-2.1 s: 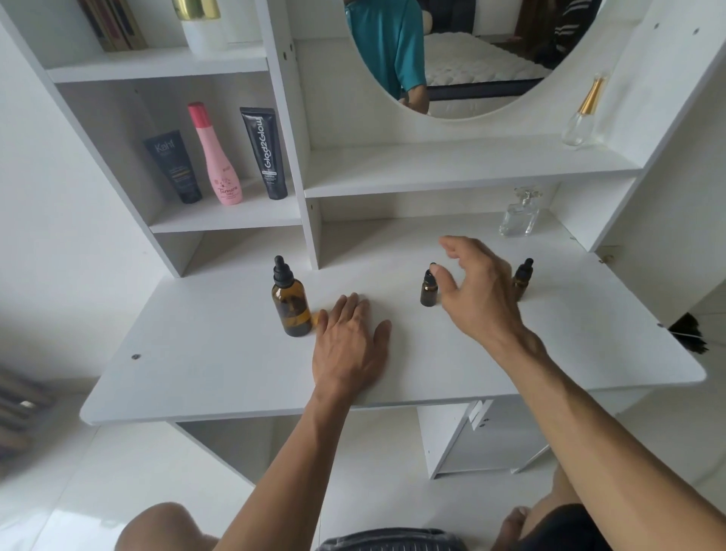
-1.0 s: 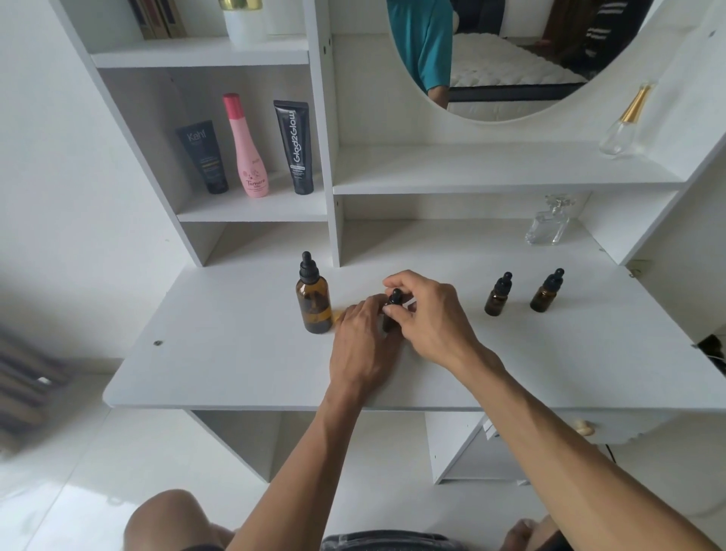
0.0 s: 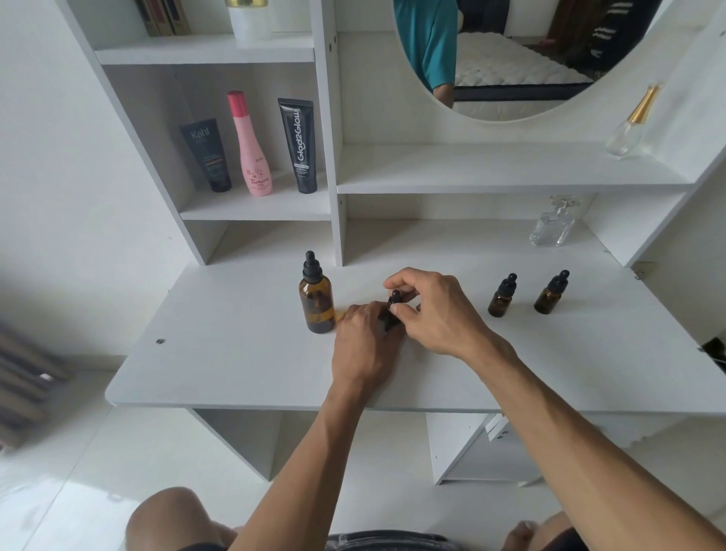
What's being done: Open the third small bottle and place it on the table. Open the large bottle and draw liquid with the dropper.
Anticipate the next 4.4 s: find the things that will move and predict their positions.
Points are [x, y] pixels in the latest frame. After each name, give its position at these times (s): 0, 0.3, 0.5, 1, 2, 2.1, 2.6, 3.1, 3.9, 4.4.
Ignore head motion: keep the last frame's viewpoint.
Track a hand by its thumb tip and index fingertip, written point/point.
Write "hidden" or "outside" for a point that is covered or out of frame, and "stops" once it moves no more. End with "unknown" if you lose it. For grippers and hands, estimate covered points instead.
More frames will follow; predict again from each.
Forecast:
small black dropper cap: [395, 299] [395, 298] [395, 297] [395, 298] [434, 298] stops
large black dropper cap with glass pipette: [312, 268] [312, 268] [312, 268] [312, 268] [312, 268] [312, 268] [312, 268] [312, 268] [311, 267] [307, 226]
left hand: [399, 318]/[390, 321] [400, 318]/[389, 320] [402, 319]/[390, 320] [403, 319]/[389, 321] [405, 321]/[391, 315] [406, 320]/[390, 314] [410, 322]/[393, 320] [380, 337]/[361, 335] [329, 304]/[306, 281] [331, 302]/[306, 279]
right hand: [394, 305]/[387, 286] [396, 306]/[386, 283] [394, 306]/[387, 282] [391, 302]/[384, 284] [431, 302]/[432, 282] [429, 303]/[432, 281] [416, 310]/[431, 272] [379, 262]/[383, 237] [300, 257]/[306, 257] [298, 210]/[300, 213]

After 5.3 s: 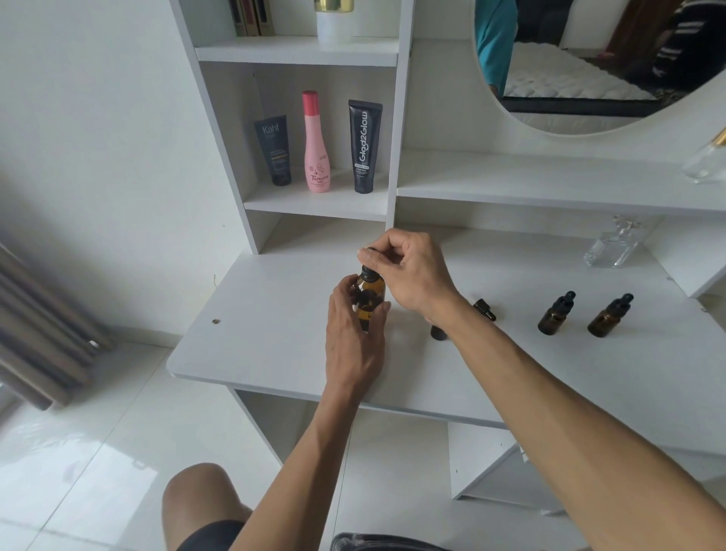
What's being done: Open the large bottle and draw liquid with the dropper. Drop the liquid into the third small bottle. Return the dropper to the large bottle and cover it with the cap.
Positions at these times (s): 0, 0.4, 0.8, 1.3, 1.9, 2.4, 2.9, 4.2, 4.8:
large black dropper cap with glass pipette: [370, 269] [377, 238] [403, 205] [475, 234] [473, 254] [465, 260] [462, 259] [447, 219] [391, 210]
right hand: [360, 252]/[368, 261] [370, 220]/[374, 228] [404, 181]/[406, 186] [479, 211]/[474, 219] [476, 232]/[472, 238] [464, 240]/[464, 249] [459, 237]/[462, 250] [448, 197]/[451, 205] [385, 185]/[388, 193]

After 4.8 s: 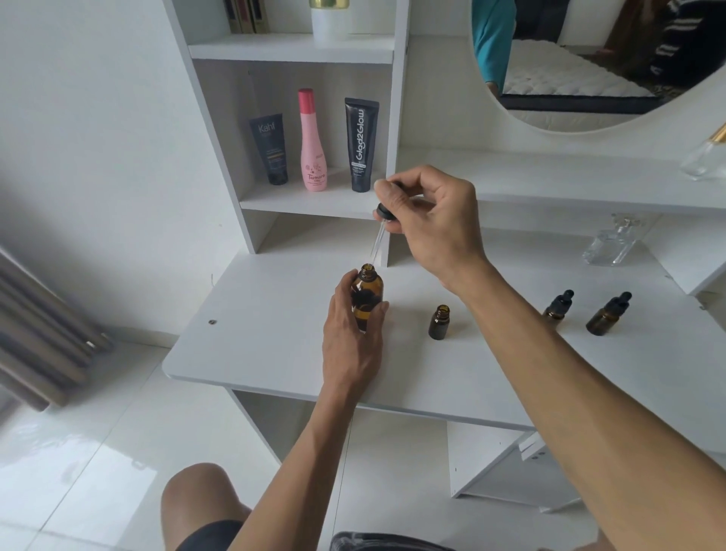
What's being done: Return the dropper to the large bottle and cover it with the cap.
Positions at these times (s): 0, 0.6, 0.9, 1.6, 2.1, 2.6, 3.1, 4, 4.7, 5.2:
large black dropper cap with glass pipette: [388, 209] [372, 240] [369, 261] [374, 241] [389, 212] [466, 225] [481, 250] [466, 258] stops
right hand: [381, 183]/[385, 192] [359, 220]/[367, 232] [356, 244]/[364, 254] [365, 220]/[370, 230] [384, 188]/[387, 195] [465, 197]/[463, 208] [479, 226]/[480, 234] [460, 236]/[462, 246] [457, 232]/[460, 247] [456, 231]/[461, 248]

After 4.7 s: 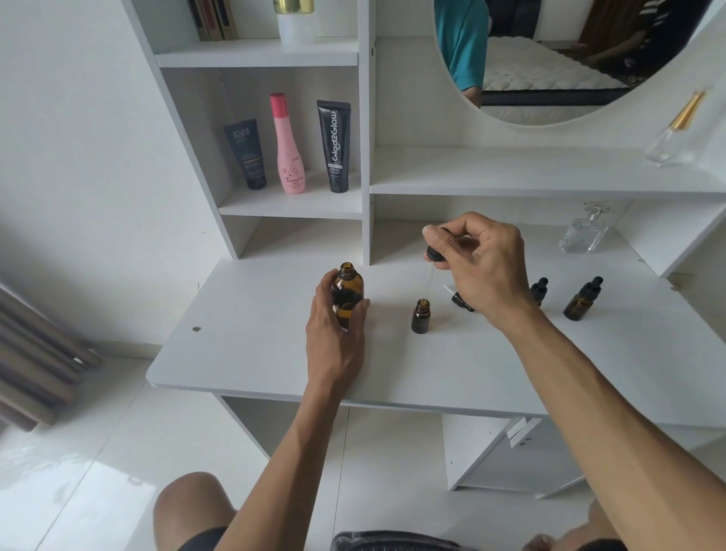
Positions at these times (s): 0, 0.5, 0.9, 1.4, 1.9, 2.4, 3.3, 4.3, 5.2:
large black dropper cap with glass pipette: [437, 250] [437, 250] [437, 249] [438, 249] [388, 201] [355, 203] [345, 254] [351, 235] [430, 212]
right hand: [429, 226]/[434, 241] [428, 226]/[434, 241] [427, 224]/[433, 240] [430, 223]/[436, 240] [382, 173]/[388, 182] [344, 178]/[351, 187] [330, 236]/[340, 249] [339, 213]/[347, 226] [427, 184]/[430, 195]

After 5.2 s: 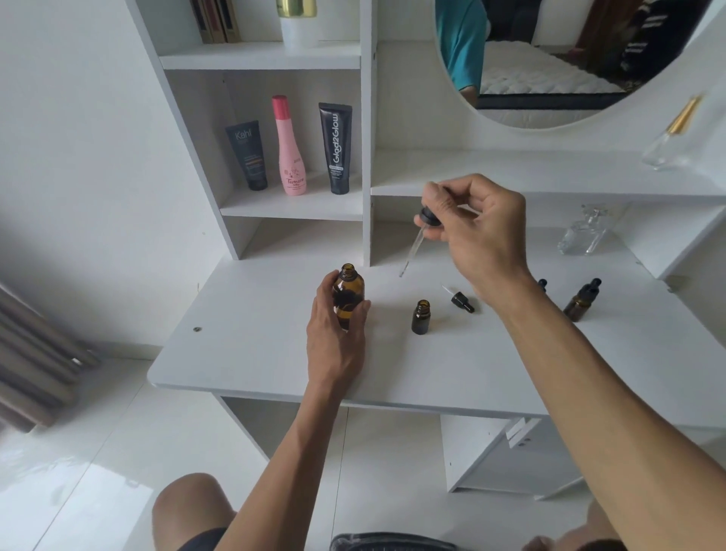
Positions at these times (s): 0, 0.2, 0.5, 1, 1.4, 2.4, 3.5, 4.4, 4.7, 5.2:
large black dropper cap with glass pipette: [431, 214] [455, 232] [457, 244] [447, 250] [443, 251] [439, 248] [439, 250] [368, 201] [362, 212] [348, 263]
right hand: [428, 185]/[431, 197] [451, 205]/[454, 216] [454, 218]/[457, 227] [441, 226]/[446, 236] [436, 227]/[440, 238] [430, 222]/[436, 238] [430, 223]/[437, 239] [359, 176]/[367, 183] [349, 188]/[357, 195] [332, 247]/[343, 254]

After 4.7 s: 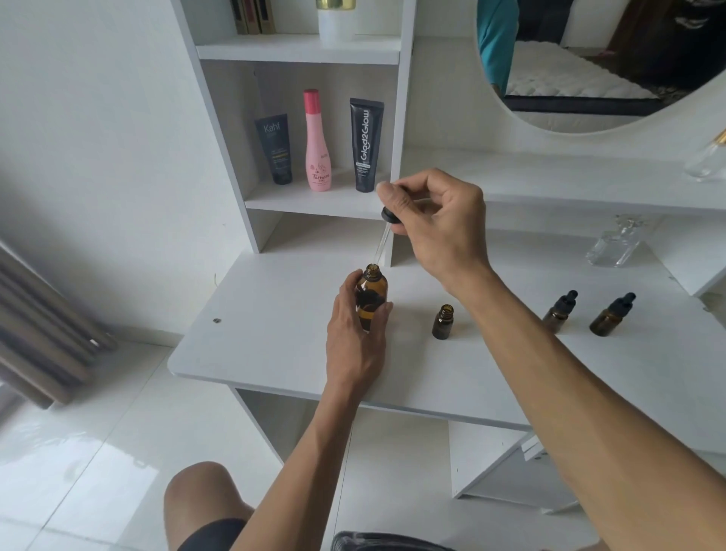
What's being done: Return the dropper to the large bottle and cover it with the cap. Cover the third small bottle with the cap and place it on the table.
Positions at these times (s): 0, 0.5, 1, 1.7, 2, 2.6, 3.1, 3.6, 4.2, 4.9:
small black dropper cap: [486, 308] [486, 308] [486, 308] [486, 308] [486, 308] [488, 305] [505, 286] [472, 291] [451, 306] [453, 306]
large black dropper cap with glass pipette: [392, 212] [373, 263] stops
left hand: [384, 303]/[365, 272] [383, 303]/[362, 271] [383, 304]/[362, 270] [385, 304]/[364, 272] [383, 304]/[363, 271] [419, 319]/[385, 286] [456, 326]/[431, 301] [452, 329]/[440, 321] stops
right hand: [382, 187]/[390, 195] [359, 247]/[369, 254] [356, 256]/[367, 260] [364, 251]/[376, 245] [458, 254]/[464, 248] [475, 306]/[481, 290] [478, 292]/[478, 279] [454, 307]/[449, 286] [447, 316]/[435, 297] [444, 314]/[437, 290]

